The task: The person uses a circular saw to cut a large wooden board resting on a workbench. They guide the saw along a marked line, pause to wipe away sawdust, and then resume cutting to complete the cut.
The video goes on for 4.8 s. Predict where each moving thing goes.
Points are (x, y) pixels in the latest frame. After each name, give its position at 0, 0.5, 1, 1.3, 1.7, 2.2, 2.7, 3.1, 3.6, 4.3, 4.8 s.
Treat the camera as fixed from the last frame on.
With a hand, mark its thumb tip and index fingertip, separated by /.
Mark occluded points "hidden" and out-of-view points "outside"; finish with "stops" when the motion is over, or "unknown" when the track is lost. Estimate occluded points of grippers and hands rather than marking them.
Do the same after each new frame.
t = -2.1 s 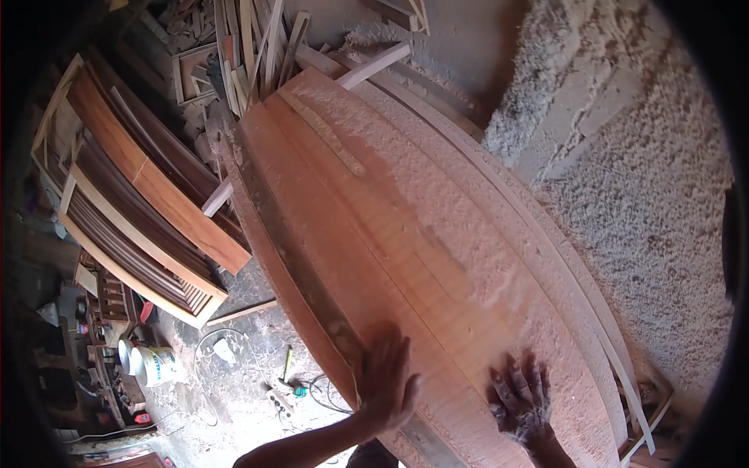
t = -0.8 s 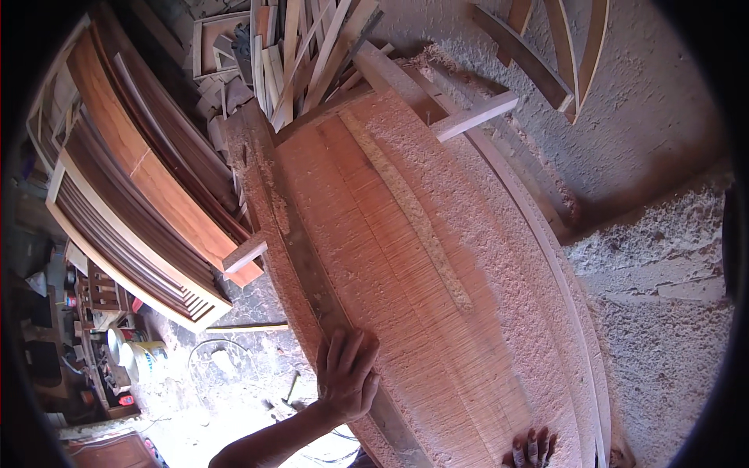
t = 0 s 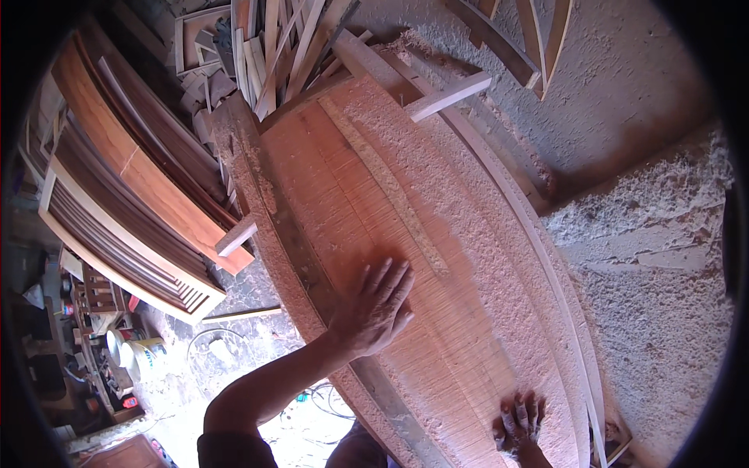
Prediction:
left hand: (410, 317)/(410, 272) (418, 316)/(420, 276) (405, 312)/(412, 271) (387, 285)/(392, 255) (509, 402)/(529, 381) (565, 453)/(578, 440) (566, 451)/(576, 436) (567, 449)/(576, 434) outside outside outside
right hand: (499, 418)/(508, 394) (510, 315)/(533, 311) (499, 312)/(524, 309) (484, 305)/(516, 286) outside outside outside outside outside outside outside

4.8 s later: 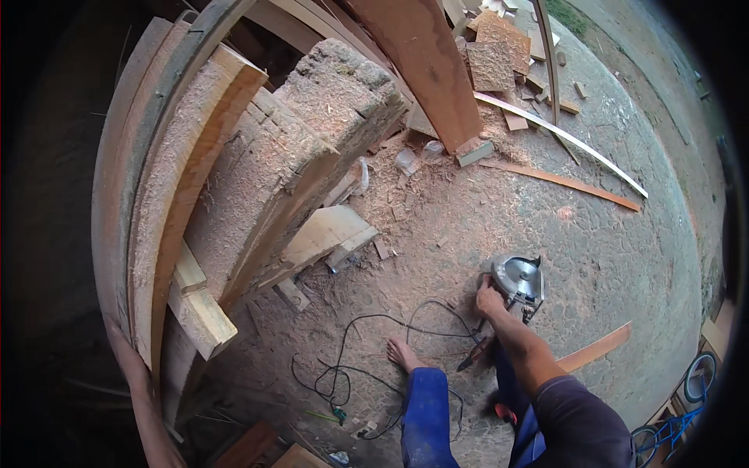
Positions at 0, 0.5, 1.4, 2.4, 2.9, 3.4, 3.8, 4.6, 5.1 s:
circular saw with power cord: (513, 287) (586, 313) hidden outside outside outside outside outside outside
left hand: (111, 321)/(110, 310) (153, 305)/(144, 308) (170, 285)/(165, 298) (166, 291)/(148, 297) (165, 291)/(150, 297) (155, 294)/(144, 306) (179, 315)/(187, 344) (189, 269)/(186, 320) (195, 256)/(184, 321)
right hand: (484, 293)/(491, 277) (597, 332)/(595, 292) unknown

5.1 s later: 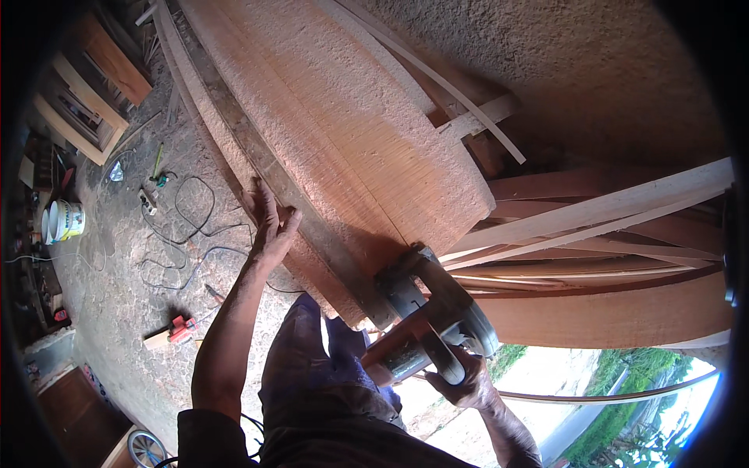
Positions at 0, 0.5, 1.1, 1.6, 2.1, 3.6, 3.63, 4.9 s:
circular saw with power cord: (431, 323) (426, 320) (426, 315) (422, 314) (421, 311) (403, 285) (403, 284) (378, 249)
right hand: (429, 377)/(434, 339) (429, 377)/(434, 339) (427, 375)/(432, 340) (426, 375)/(429, 340) (427, 374)/(429, 338) (408, 351)/(408, 308) (407, 350)/(408, 307) (380, 313)/(378, 276)

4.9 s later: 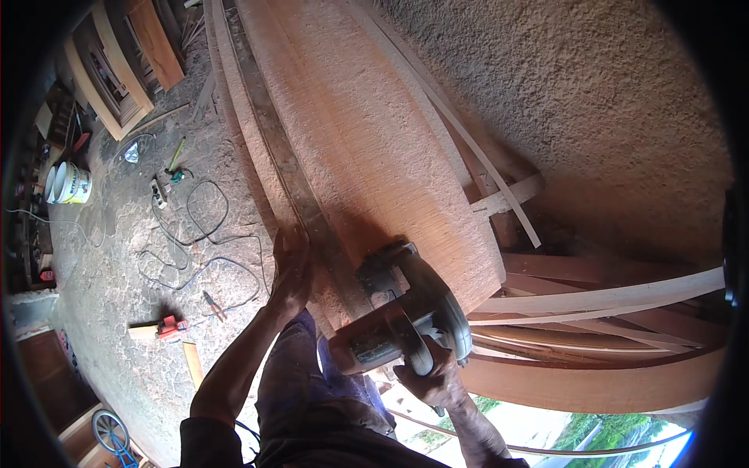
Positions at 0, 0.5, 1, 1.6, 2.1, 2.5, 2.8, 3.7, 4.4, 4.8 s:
circular saw with power cord: (405, 316) (397, 303) (389, 289) (380, 272) (378, 267) (379, 268) (375, 266) (373, 254) (366, 238) (359, 227)
left hand: (306, 263)/(306, 232) (309, 260)/(294, 229) (311, 264)/(303, 231) (311, 266)/(307, 234) (327, 352)/(335, 341) (402, 417)/(419, 389) (335, 383)/(334, 377) (260, 197)/(250, 165) (263, 192)/(263, 151) (263, 197)/(264, 157)
right hand: (398, 371)/(402, 340) (389, 357)/(396, 332) (381, 341)/(388, 320) (373, 322)/(377, 294) (372, 318)/(376, 291) (371, 317)/(376, 290) (369, 318)/(373, 289) (362, 312)/(366, 272) (355, 296)/(360, 257) (347, 286)/(353, 247)

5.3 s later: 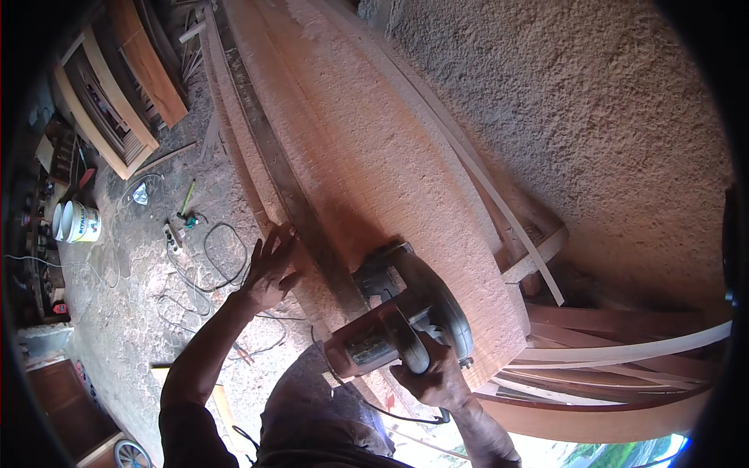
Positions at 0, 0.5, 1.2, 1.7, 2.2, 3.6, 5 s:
circular saw with power cord: (403, 317) (399, 307) (388, 292) (379, 276) (372, 263) (351, 223) (333, 193)
left hand: (297, 276)/(295, 233) (297, 275)/(295, 234) (299, 280)/(299, 238) (300, 281)/(299, 239) (302, 282)/(300, 240) (310, 302)/(313, 259) (260, 205)/(250, 156)
right hand: (394, 369)/(395, 332) (388, 360)/(390, 326) (379, 347)/(381, 308) (369, 333)/(373, 293) (361, 317)/(366, 277) (341, 278)/(346, 230) (322, 246)/(328, 202)

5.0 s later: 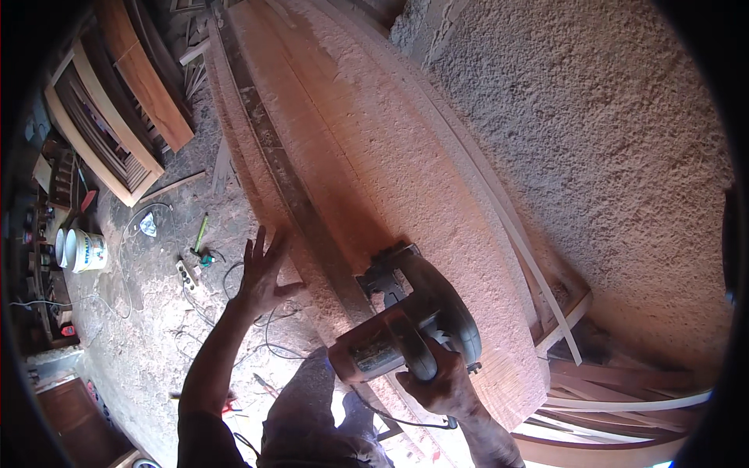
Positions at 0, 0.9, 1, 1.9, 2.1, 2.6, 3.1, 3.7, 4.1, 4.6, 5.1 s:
circular saw with power cord: (408, 321) (400, 305) (397, 301) (377, 264) (371, 257) (362, 241) (354, 224) (342, 203) (334, 190) (333, 187) (327, 178)
left hand: (306, 291)/(290, 238) (302, 289)/(302, 235) (302, 290)/(301, 236) (306, 297)/(305, 239) (306, 296)/(305, 242) (303, 290)/(306, 246) (307, 294)/(313, 259) (314, 295)/(315, 259) (318, 292)/(315, 248) (268, 225)/(259, 167) (263, 211)/(262, 151)
right hand: (402, 376)/(405, 332) (392, 357)/(394, 313) (390, 355)/(392, 310) (369, 321)/(373, 272) (365, 312)/(369, 265) (355, 298)/(362, 249) (347, 278)/(352, 232) (331, 256)/(340, 214) (324, 243)/(335, 201) (322, 242)/(334, 198) (317, 224)/(327, 190)

